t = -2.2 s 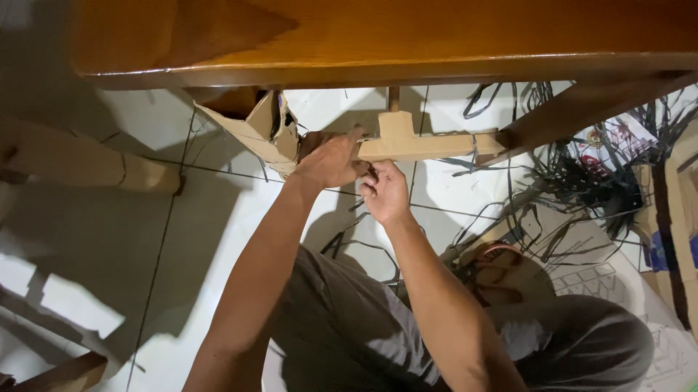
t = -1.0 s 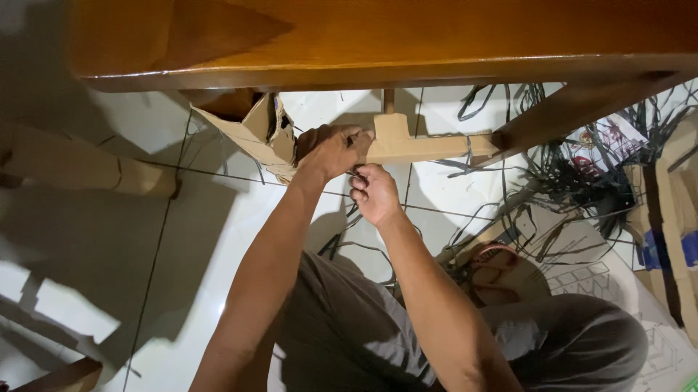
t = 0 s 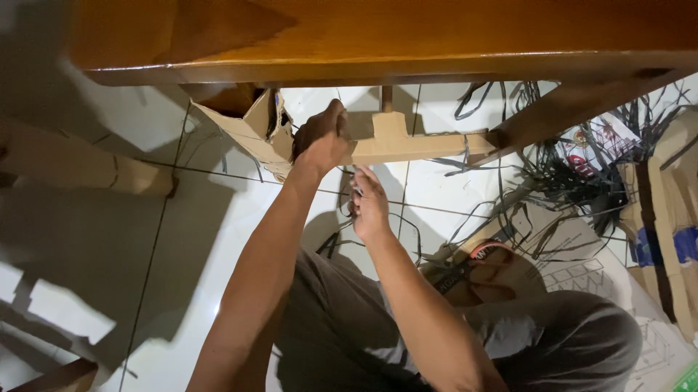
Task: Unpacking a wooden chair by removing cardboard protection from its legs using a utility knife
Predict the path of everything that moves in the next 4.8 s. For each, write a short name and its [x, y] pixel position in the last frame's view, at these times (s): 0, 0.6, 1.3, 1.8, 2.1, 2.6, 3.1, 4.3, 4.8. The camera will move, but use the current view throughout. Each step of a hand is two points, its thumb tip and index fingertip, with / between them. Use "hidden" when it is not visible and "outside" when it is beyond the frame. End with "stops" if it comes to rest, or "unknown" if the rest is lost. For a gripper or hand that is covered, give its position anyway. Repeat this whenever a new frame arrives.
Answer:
short black plastic tie string: [353, 174] [342, 175] [340, 179] [340, 147] [342, 143] [339, 148] [329, 153] [327, 155] [336, 156]
left hand: [342, 130]/[343, 125] [331, 111]/[331, 115] [335, 126]/[329, 104] [328, 111]/[332, 115] [333, 114]/[335, 118] [333, 140]/[333, 142] [316, 151]/[322, 151] [326, 162]/[337, 168] [326, 161]/[338, 168]
right hand: [358, 174]/[356, 169] [358, 154]/[356, 155] [341, 189]/[330, 193] [344, 154]/[343, 156] [342, 150]/[344, 139] [342, 147]/[337, 146] [335, 142]/[339, 146] [324, 143]/[324, 143] [361, 111]/[340, 132]

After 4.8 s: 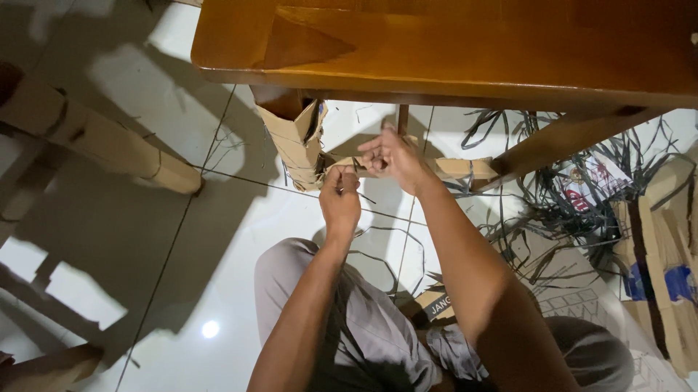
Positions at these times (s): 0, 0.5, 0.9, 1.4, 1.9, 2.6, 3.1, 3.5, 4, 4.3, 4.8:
left hand: [347, 171]/[357, 178] [354, 170]/[361, 179] [348, 179]/[361, 172] [368, 163]/[380, 151] [347, 172]/[352, 159] [342, 165]/[344, 160] [351, 170]/[351, 161] [349, 163]/[348, 165] [341, 142]/[349, 152] [342, 142]/[355, 147] [345, 146]/[349, 142]
right hand: [382, 130]/[361, 147] [350, 165]/[355, 161] [358, 164]/[352, 164] [367, 173]/[361, 160] [358, 162]/[361, 165] [365, 164]/[360, 163] [363, 163]/[359, 164] [362, 164]/[360, 161] [358, 168]/[354, 163] [366, 180]/[359, 171] [363, 185]/[355, 176]

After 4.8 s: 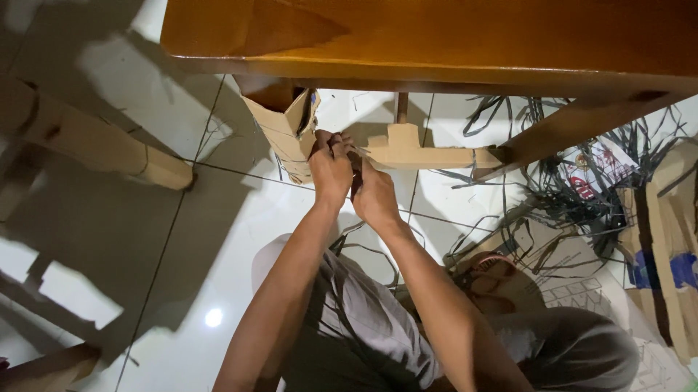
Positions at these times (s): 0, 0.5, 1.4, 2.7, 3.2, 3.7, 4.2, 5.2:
left hand: [341, 139]/[345, 135] [343, 137]/[348, 132] [341, 138]/[344, 137] [345, 134]/[355, 141] [350, 153]/[345, 125] [347, 156]/[349, 150] stops
right hand: [360, 180]/[352, 171] [362, 180]/[357, 175] [360, 179]/[359, 168] [363, 161]/[361, 169] [356, 149]/[355, 151] [358, 146]/[359, 148] [355, 146]/[357, 147] [358, 149]/[354, 143]

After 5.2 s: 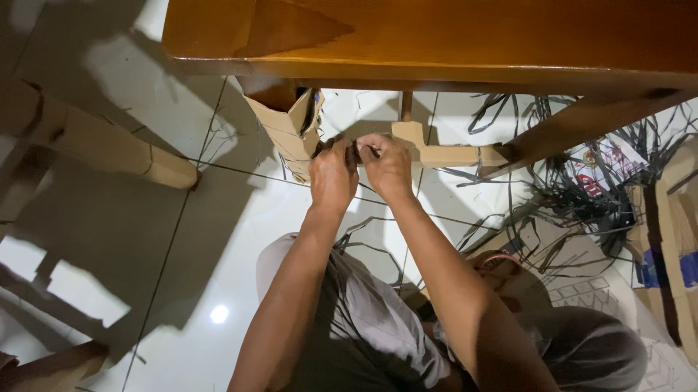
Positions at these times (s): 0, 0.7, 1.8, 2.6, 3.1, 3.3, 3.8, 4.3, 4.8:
left hand: [352, 157]/[349, 147] [348, 154]/[348, 143] [355, 168]/[347, 162] [348, 159]/[348, 156] [348, 163]/[348, 167] [348, 162]/[347, 161] [347, 161]/[353, 167] [344, 155]/[350, 155] [345, 159]/[353, 168]
right hand: [361, 148]/[357, 142] [365, 150]/[357, 149] [362, 152]/[361, 149] [366, 134]/[372, 143] [364, 138]/[370, 148] stops

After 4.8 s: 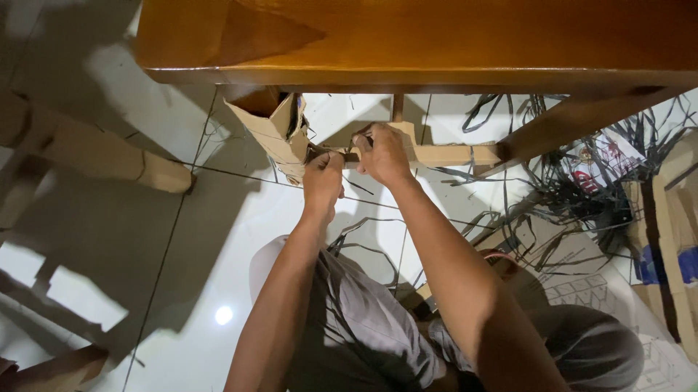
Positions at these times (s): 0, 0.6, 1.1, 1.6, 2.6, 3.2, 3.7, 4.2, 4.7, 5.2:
left hand: [336, 161]/[345, 170] [340, 157]/[349, 165] [344, 161]/[350, 175] [342, 166]/[342, 178] [338, 156]/[345, 169] [332, 150]/[345, 159] [331, 150]/[346, 159] [335, 151]/[346, 167] [327, 156]/[337, 163] [382, 205]/[389, 204]
right hand: [353, 140]/[364, 151] [355, 139]/[363, 146] [353, 139]/[364, 152] [355, 140]/[363, 151] [359, 135]/[360, 144] [367, 128]/[361, 131] [366, 131]/[357, 134] [342, 127]/[344, 138] [381, 129]/[374, 107] [434, 229]/[424, 219]

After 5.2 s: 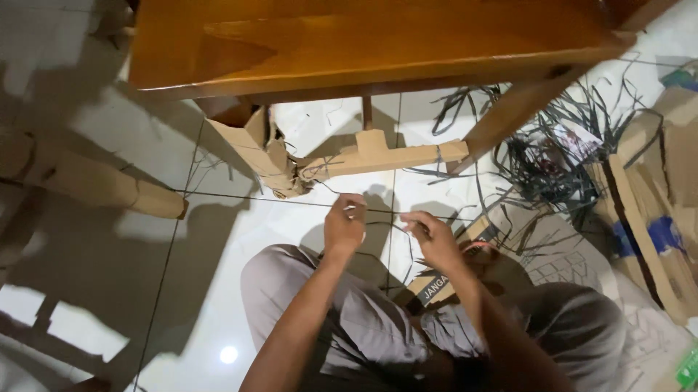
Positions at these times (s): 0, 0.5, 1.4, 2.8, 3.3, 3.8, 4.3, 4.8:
long black plastic tie string: [377, 223] [404, 230] [410, 231] [413, 233] [419, 218] [403, 234] [432, 240] [463, 218]
left hand: [360, 205]/[367, 203] [422, 252]/[423, 249] [392, 216]/[398, 213] [420, 231]/[420, 227] [382, 207]/[382, 208] [383, 211]/[397, 209] [430, 229]/[437, 254] [424, 227]/[427, 222]
right hand: [411, 223]/[401, 214] [491, 240]/[483, 231] [446, 247]/[447, 243] [421, 242]/[423, 236] [489, 239]/[485, 256] [542, 234]/[545, 236] [438, 257]/[437, 243] [508, 230]/[491, 224]

